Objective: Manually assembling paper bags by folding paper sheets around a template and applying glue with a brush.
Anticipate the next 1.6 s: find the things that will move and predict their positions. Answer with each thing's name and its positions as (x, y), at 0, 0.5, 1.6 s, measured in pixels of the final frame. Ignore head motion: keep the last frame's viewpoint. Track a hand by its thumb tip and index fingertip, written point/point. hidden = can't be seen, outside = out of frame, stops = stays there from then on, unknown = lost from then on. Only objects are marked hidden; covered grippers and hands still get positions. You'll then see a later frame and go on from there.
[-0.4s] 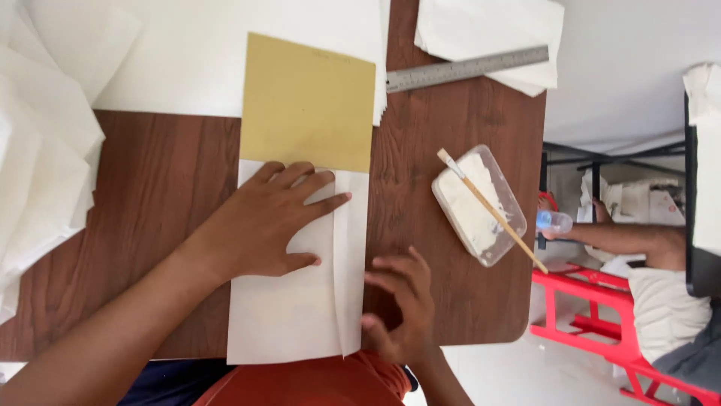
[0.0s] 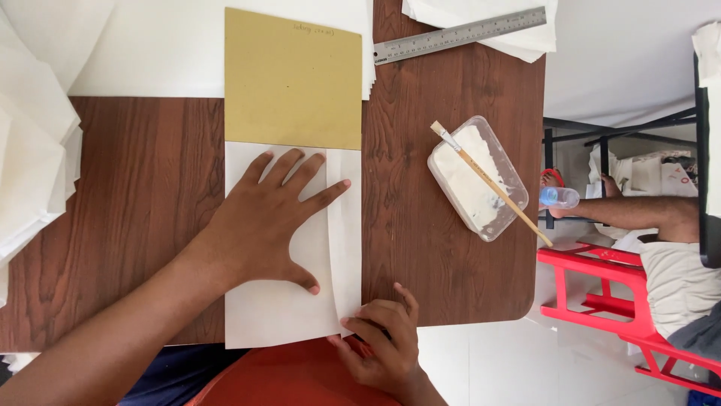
left hand: (317, 297)/(346, 182) (312, 302)/(349, 185) (328, 281)/(333, 167)
right hand: (329, 333)/(346, 326) (348, 327)/(346, 334) (346, 336)/(341, 329)

